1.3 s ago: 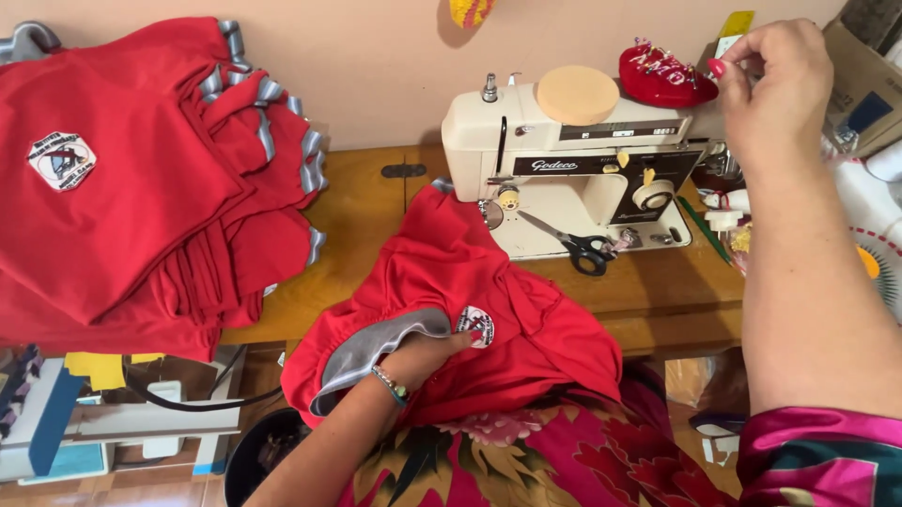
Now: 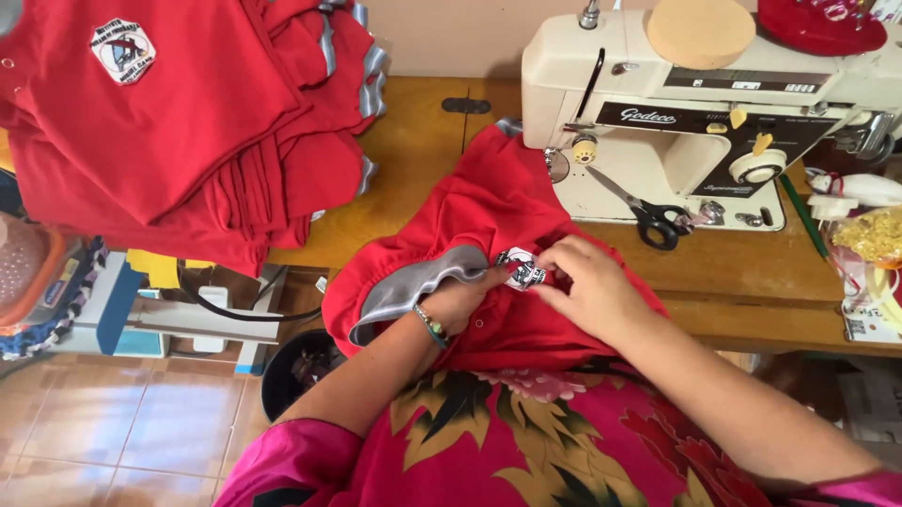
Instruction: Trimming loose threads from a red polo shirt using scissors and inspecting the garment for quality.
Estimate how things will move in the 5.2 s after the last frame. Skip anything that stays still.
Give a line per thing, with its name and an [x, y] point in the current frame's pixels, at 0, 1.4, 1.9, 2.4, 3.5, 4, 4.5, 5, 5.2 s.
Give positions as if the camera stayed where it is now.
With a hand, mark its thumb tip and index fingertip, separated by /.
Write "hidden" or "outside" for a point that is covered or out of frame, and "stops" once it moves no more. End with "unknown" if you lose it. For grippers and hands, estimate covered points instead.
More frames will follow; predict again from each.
red polo shirt with grey collar: [486, 253] [507, 249] [503, 257] [491, 274] [457, 298] [462, 300] [575, 350] [512, 302] [516, 296]
left hand: [529, 255]/[504, 259] [513, 266]/[513, 272] [515, 262]/[505, 276] [490, 271]/[478, 271] [386, 343]/[369, 333] [304, 330]/[293, 293] [413, 223]/[333, 112] [327, 143]/[376, 137] [395, 188]/[412, 169]
right hand: [536, 287]/[539, 263] outside outside [722, 139]/[708, 131] [409, 223]/[404, 213] [567, 240]/[534, 216] [813, 146]/[821, 175] [569, 275]/[557, 247] [571, 262]/[564, 240]

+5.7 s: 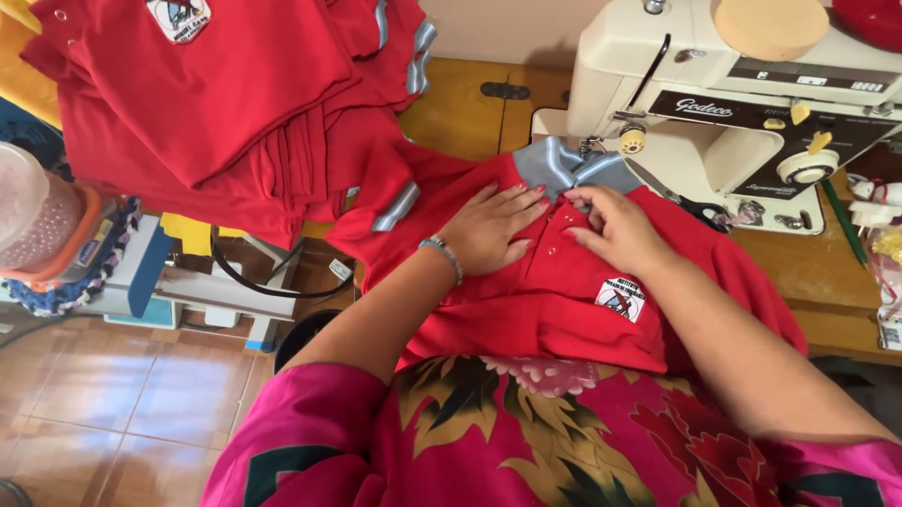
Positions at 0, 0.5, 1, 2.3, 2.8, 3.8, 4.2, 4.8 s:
red polo shirt with grey collar: [557, 275] [559, 271] [550, 276] [543, 275] [536, 265] [534, 274] [542, 275] [552, 272]
left hand: [530, 243]/[546, 204] [548, 239]/[556, 207] [538, 262]/[547, 212] [509, 228]/[508, 208] [512, 220]/[533, 193] [521, 210]/[531, 203] [543, 217]/[544, 205] [554, 198]/[547, 191]
right hand: [570, 236]/[566, 198] [583, 245]/[578, 237] [572, 246]/[568, 240] [550, 244]/[553, 233] [558, 224]/[556, 190] [591, 255]/[598, 244] [585, 246]/[598, 232] [593, 215]/[584, 204]

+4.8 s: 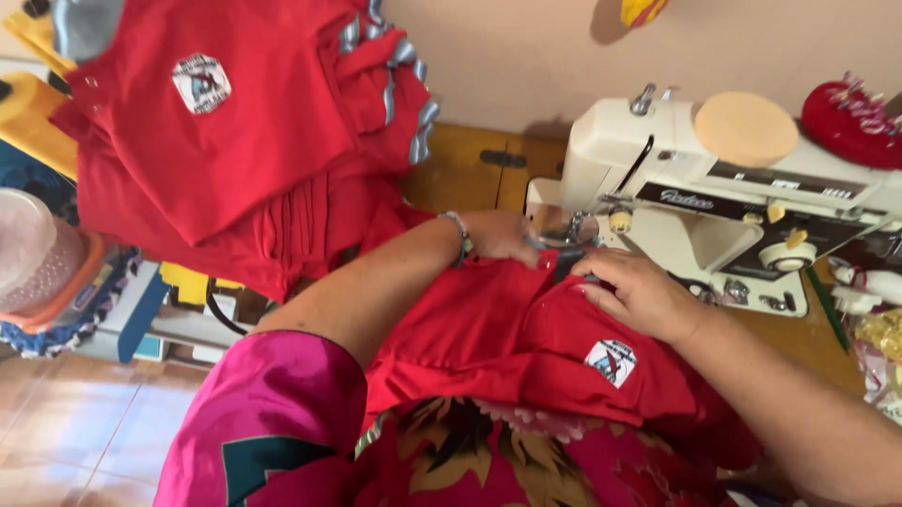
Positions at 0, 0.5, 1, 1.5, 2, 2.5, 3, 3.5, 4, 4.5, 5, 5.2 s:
red polo shirt with grey collar: [536, 338] [527, 332] [520, 334] [486, 322] [497, 305] stops
black smartphone: outside outside outside outside outside [488, 45] [492, 152] [488, 162] [487, 160] [491, 160] stops
left hand: [539, 268]/[534, 258] [547, 264]/[541, 247] [538, 262]/[538, 251] outside outside outside [466, 105]/[474, 102] [469, 119]/[475, 111] [464, 123]/[471, 117] [466, 136]/[471, 121] [483, 165]/[483, 137] [480, 166]/[483, 140]
right hand: [575, 289]/[567, 278] [554, 269]/[555, 256] [549, 273]/[555, 254] [540, 307]/[539, 279] outside [531, 115]/[519, 110] [479, 211]/[484, 186] [495, 181]/[487, 180] [481, 213]/[484, 183] [480, 219]/[487, 184] [486, 220]/[492, 182] [487, 218]/[494, 182]

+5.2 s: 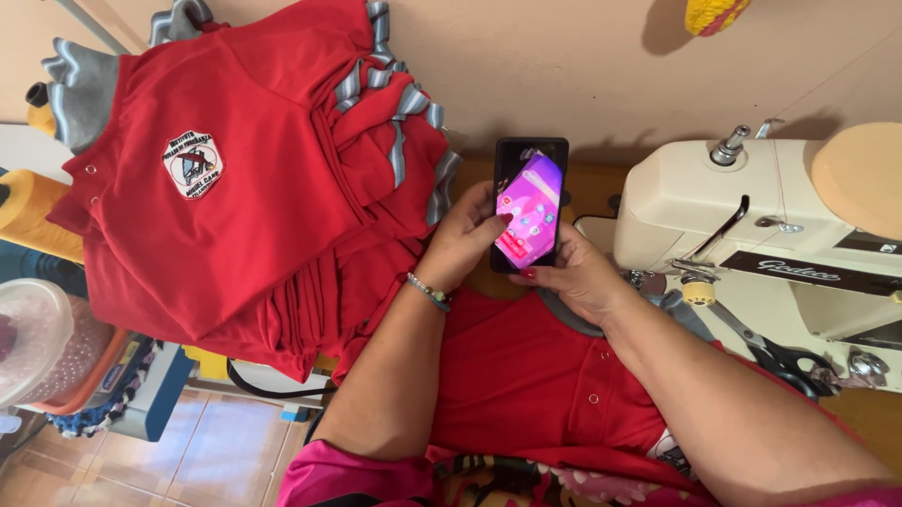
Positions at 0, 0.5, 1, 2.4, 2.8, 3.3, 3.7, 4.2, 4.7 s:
left hand: [510, 217]/[513, 184] [501, 204]/[512, 187] [497, 198]/[513, 196] [502, 200]/[514, 194] [511, 229]/[517, 194] [511, 242]/[519, 189] [509, 250]/[521, 190] [510, 255]/[521, 189] [509, 258]/[521, 189]

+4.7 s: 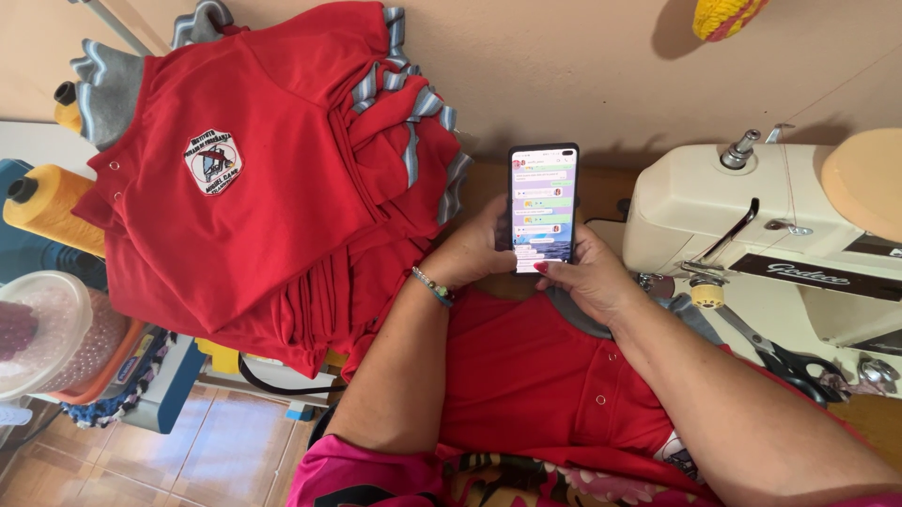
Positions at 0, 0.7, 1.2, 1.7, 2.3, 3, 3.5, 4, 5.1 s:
left hand: [520, 259]/[533, 191] [522, 255]/[536, 207] [521, 256]/[537, 207] [522, 257]/[540, 211] [528, 259]/[538, 208] [526, 205]/[536, 208] [524, 184]/[543, 193] [520, 182]/[542, 192] [520, 227]/[536, 211]
right hand: [532, 265]/[547, 237] [531, 263]/[545, 237] [533, 255]/[545, 236] [532, 256]/[543, 236] [533, 267]/[544, 238] [534, 275]/[536, 232] [534, 275]/[538, 230] [535, 276]/[539, 231] [541, 247]/[540, 239]

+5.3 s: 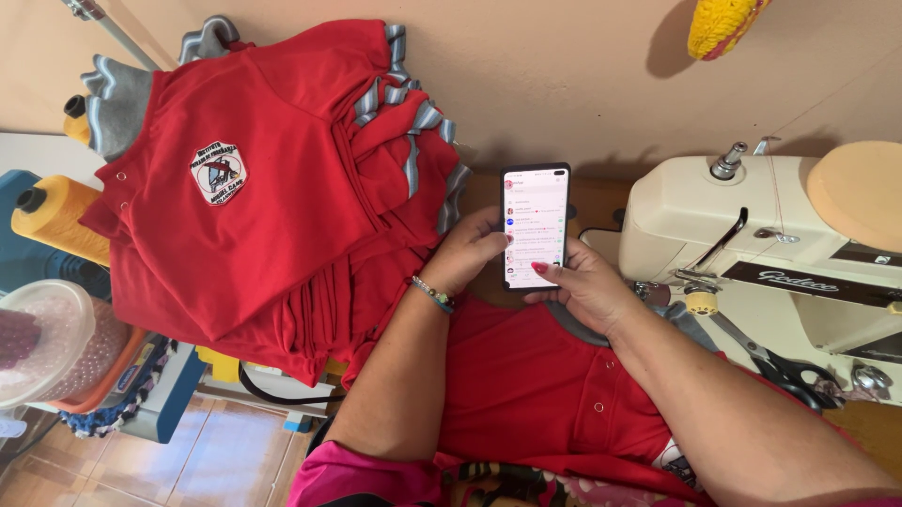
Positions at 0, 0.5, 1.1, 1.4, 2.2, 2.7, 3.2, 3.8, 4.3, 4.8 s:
left hand: [516, 236]/[532, 221] [516, 235]/[532, 223] [518, 235]/[533, 224] [515, 234]/[529, 227] [516, 233]/[528, 225] [527, 218]/[527, 227] [515, 201]/[526, 221] [528, 270]/[529, 203] [526, 240]/[528, 203] [517, 238]/[533, 211]
right hand: [532, 263]/[534, 249] [529, 270]/[534, 250] [533, 257]/[534, 250] [531, 263]/[533, 250] [529, 268]/[533, 251] [526, 273]/[531, 252] [533, 265]/[532, 250] [549, 240]/[536, 245] stops

